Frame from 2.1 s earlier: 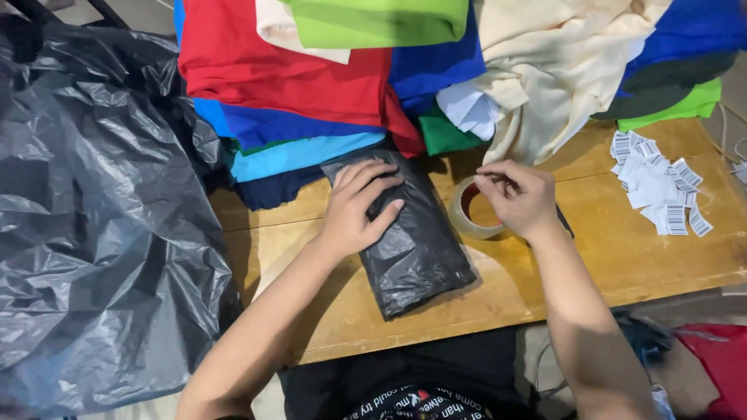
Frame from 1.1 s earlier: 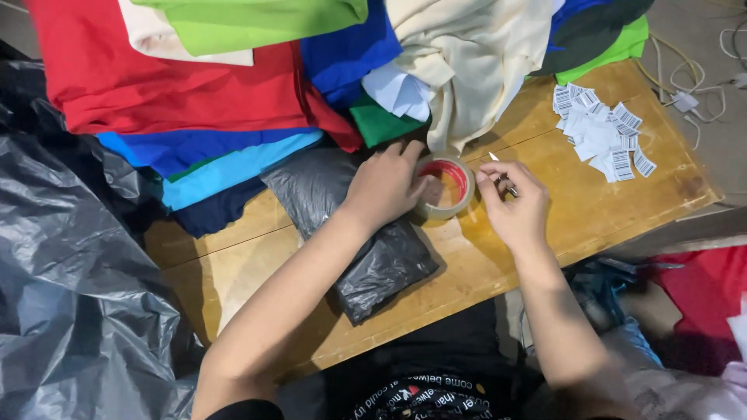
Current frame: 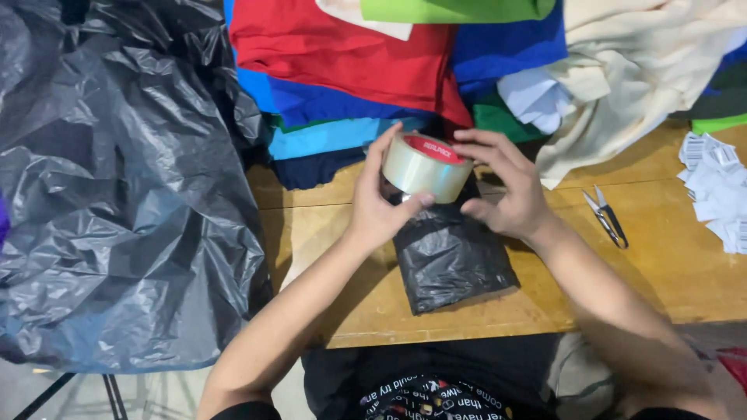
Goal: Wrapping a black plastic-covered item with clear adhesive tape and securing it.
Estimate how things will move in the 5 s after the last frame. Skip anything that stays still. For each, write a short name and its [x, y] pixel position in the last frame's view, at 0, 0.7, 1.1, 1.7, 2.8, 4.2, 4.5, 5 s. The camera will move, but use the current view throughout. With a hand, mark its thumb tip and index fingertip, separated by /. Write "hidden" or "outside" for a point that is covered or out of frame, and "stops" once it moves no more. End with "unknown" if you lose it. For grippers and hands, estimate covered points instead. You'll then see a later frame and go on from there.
clear tape roll with red core: [427, 167] [424, 180] [446, 185] [434, 187] [444, 204] [446, 175] [451, 175] [456, 175]
left hand: [428, 193]/[392, 122] [420, 220]/[392, 145] [444, 224]/[438, 173] [427, 213]/[408, 164] [447, 229]/[458, 189] [444, 193]/[437, 154] [428, 168]/[449, 151] [450, 178]/[466, 149]
right hand: [458, 215]/[454, 144] [443, 200]/[444, 175] [471, 198]/[478, 135] [455, 194]/[473, 152] [451, 231]/[453, 191] [448, 203]/[473, 147] [454, 197]/[478, 143] [468, 197]/[484, 150]

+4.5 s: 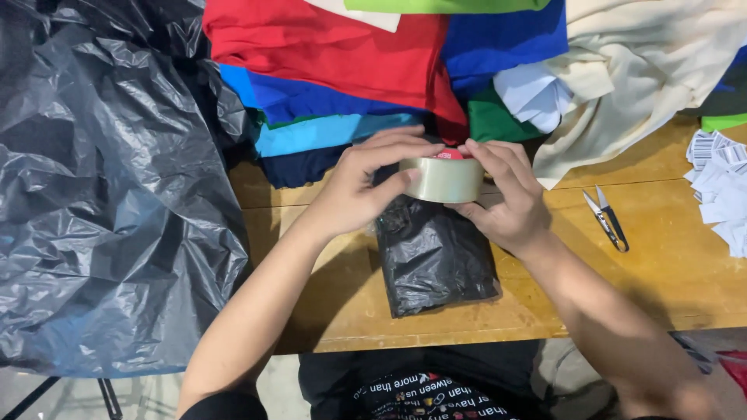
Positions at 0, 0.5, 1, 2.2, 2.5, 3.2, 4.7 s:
clear tape roll with red core: [442, 176] [448, 176] [464, 194] [455, 199] [411, 210] [436, 188] [432, 199]
left hand: [417, 169]/[439, 150] [441, 180]/[458, 149] [467, 206]/[478, 180] [451, 230]/[446, 174] [387, 240]/[378, 193] [413, 214]/[413, 165] [405, 229]/[413, 216]
right hand: [445, 199]/[472, 142] [461, 199]/[478, 149] [461, 178]/[476, 151] [452, 194]/[474, 166] [429, 228]/[430, 188] [467, 212]/[470, 175] [466, 181]/[451, 174]

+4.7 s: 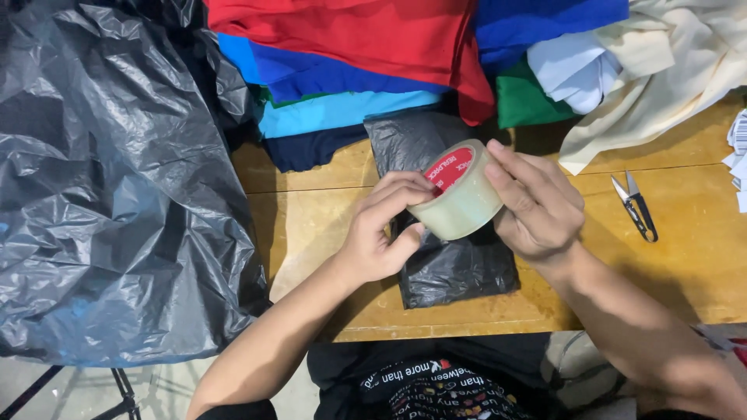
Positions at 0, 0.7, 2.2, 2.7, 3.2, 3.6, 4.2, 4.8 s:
clear tape roll with red core: [456, 190] [436, 201] [439, 217] [452, 214] [454, 210] [457, 208] stops
left hand: [426, 222]/[433, 208] [432, 218]/[419, 218] [419, 233]/[411, 231] [445, 240]/[432, 229] [430, 224]/[441, 201] [446, 236]/[437, 199] [430, 214]/[439, 203] [429, 217]/[441, 213]
right hand: [495, 172]/[480, 164] [454, 229]/[448, 205] [456, 199]/[463, 167] [464, 190]/[472, 162] [465, 183]/[470, 154] [461, 187]/[480, 147] [464, 184]/[483, 146] [469, 177]/[477, 141]

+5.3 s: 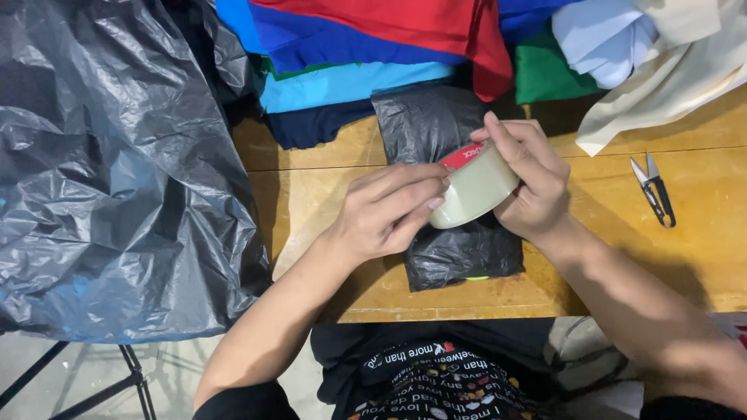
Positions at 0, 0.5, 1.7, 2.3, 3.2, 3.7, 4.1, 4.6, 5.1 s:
left hand: [440, 196]/[452, 190] [441, 197]/[450, 189] [470, 182]/[475, 176] [463, 184]/[465, 182] [460, 191]/[458, 187] [460, 183]/[462, 187] [451, 177]/[441, 174] [443, 182]/[457, 176] [436, 184]/[438, 187]
right hand: [478, 156]/[488, 116] [481, 153]/[488, 115] [481, 145]/[491, 102] [483, 145]/[489, 102] [485, 146]/[488, 105] [493, 143]/[489, 104] [496, 147]/[491, 102] [492, 147]/[490, 105] [479, 155]/[495, 114]

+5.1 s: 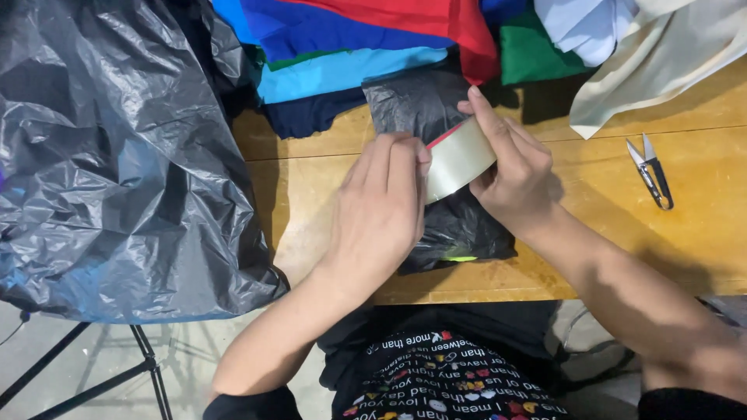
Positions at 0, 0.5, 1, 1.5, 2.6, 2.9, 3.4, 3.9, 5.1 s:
left hand: [415, 161]/[418, 164] [421, 167]/[422, 152] [429, 164]/[432, 158] [429, 179]/[431, 174] [419, 167]/[425, 155] [430, 170]/[430, 160] [432, 152]/[435, 147] [441, 154]/[442, 147] [412, 148]/[438, 128]
right hand: [463, 135]/[475, 92] [477, 133]/[465, 89] [480, 133]/[472, 89] [472, 138]/[468, 96] [475, 132]/[466, 97] [470, 135]/[463, 100] [461, 128]/[442, 109] [461, 174]/[444, 117] [447, 179]/[417, 115]

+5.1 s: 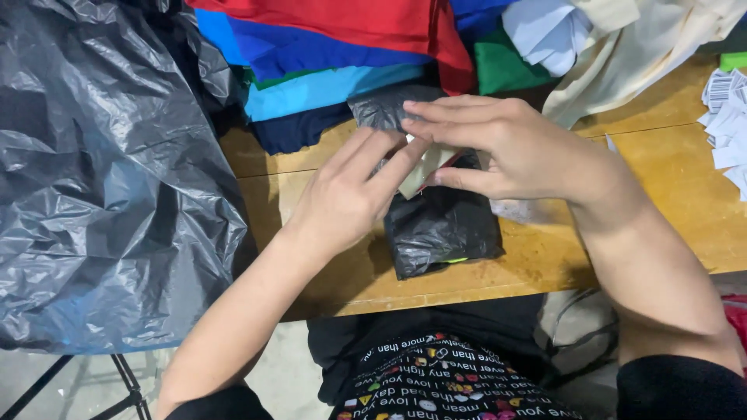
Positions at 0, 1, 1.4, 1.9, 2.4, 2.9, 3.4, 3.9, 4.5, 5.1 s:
clear tape roll with red core: [425, 161] [424, 153] [416, 158] [426, 153] [435, 155] [514, 254] [497, 235] [493, 241] [653, 159] [629, 134]
left hand: [399, 157]/[422, 137] [410, 174]/[402, 166] [393, 181]/[391, 177] [383, 178]/[384, 178] [410, 171]/[417, 139] [469, 218]/[484, 206] [462, 237]/[473, 232] [476, 232]/[487, 229] [446, 266]/[440, 199] [404, 255]/[444, 222]
right hand: [432, 184]/[402, 126] [425, 183]/[400, 124] [420, 179]/[399, 123] [445, 165]/[424, 115] [456, 175]/[439, 119] [526, 209]/[491, 197] [525, 216]/[519, 183] [488, 257]/[496, 220] [647, 133]/[649, 132] [566, 136]/[581, 131]

